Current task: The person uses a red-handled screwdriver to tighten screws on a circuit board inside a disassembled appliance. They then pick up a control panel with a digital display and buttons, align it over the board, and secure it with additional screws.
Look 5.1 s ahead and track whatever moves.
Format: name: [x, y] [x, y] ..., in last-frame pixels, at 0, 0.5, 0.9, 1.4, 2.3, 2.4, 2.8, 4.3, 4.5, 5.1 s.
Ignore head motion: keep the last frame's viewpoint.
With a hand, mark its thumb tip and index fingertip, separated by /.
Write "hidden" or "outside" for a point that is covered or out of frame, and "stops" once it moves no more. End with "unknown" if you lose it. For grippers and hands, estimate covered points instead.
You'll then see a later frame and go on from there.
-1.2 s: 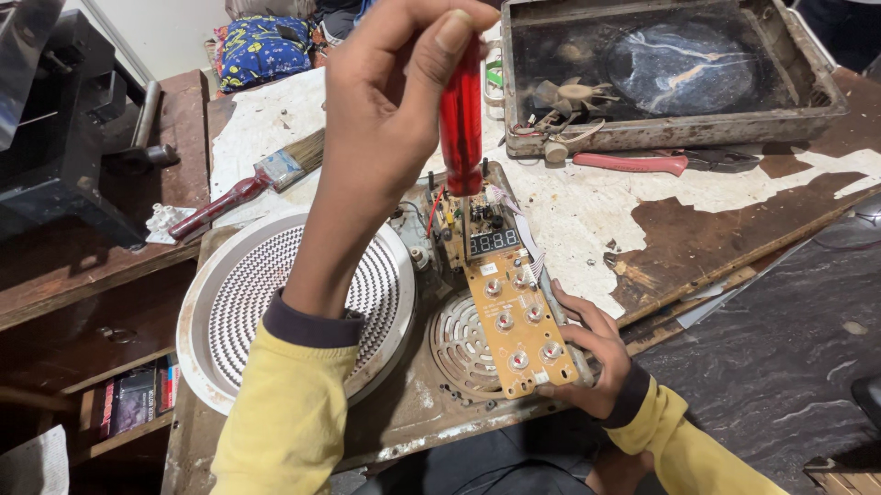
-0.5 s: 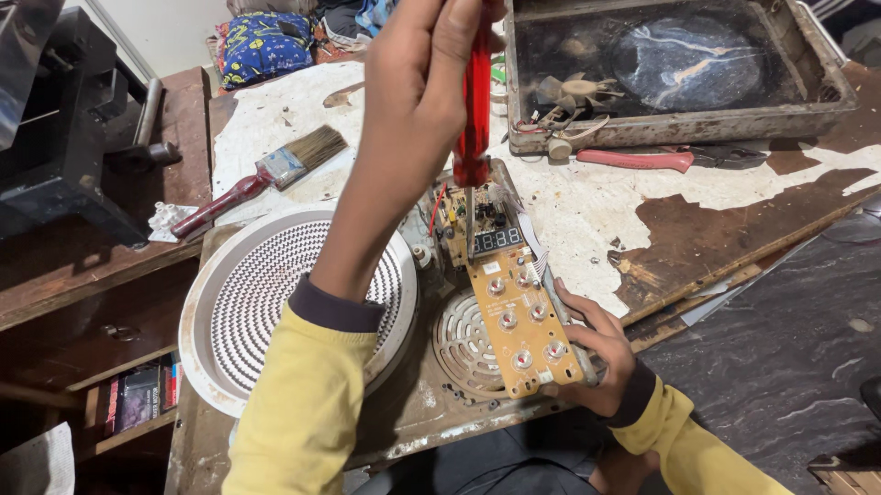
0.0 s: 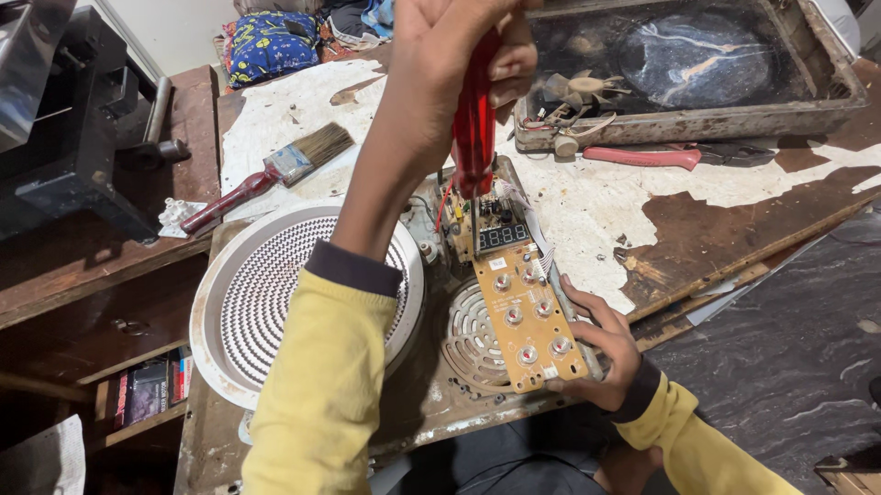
red-handled screwdriver: [474, 121] [461, 42] [466, 140] [461, 133] [412, 97] [413, 96] [424, 105] [485, 123] [463, 69] [491, 135]
left hand: outside/[495, 36] outside outside/[501, 36] outside/[447, 24] [439, 14]/[443, 52] [443, 14]/[445, 56] [467, 41]/[429, 60] outside [526, 15]/[496, 9] [536, 67]/[517, 79]
right hand: [553, 389]/[557, 329] [552, 386]/[553, 328] [548, 390]/[550, 328] [569, 398]/[552, 325] [625, 254]/[629, 260] [627, 258]/[630, 260] [626, 256]/[625, 253] [642, 274]/[652, 269] [634, 275]/[645, 266] [609, 258]/[594, 264]

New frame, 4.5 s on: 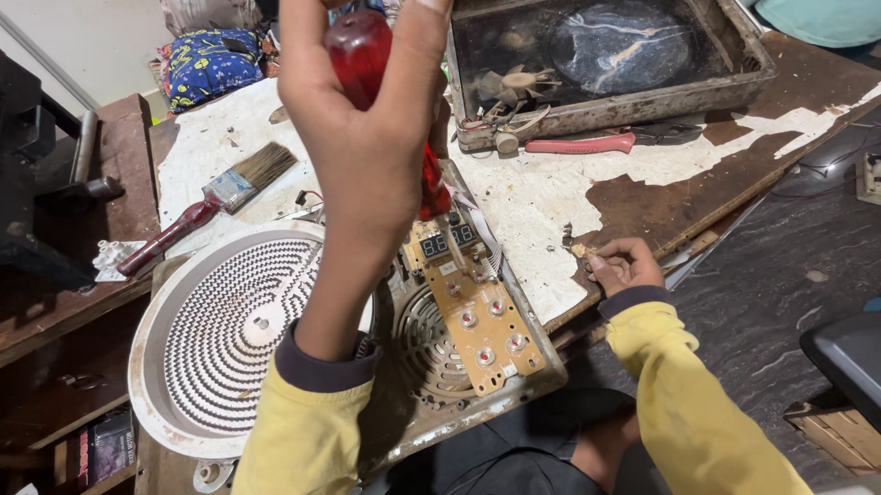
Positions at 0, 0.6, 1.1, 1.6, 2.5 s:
red-handled screwdriver: [369, 76] [413, 139] [444, 141] [439, 143] [433, 190]
small screw: hidden [552, 258] [566, 257] [570, 257] [546, 291]
left hand: [422, 17]/[393, 13] [444, 68]/[431, 81] [483, 74]/[465, 92] [471, 89]/[438, 95] [485, 145]/[430, 143]
right hand: [592, 257]/[601, 247] [566, 243]/[553, 251] [574, 237]/[557, 248] [575, 243]/[562, 253] [567, 284]/[546, 285]

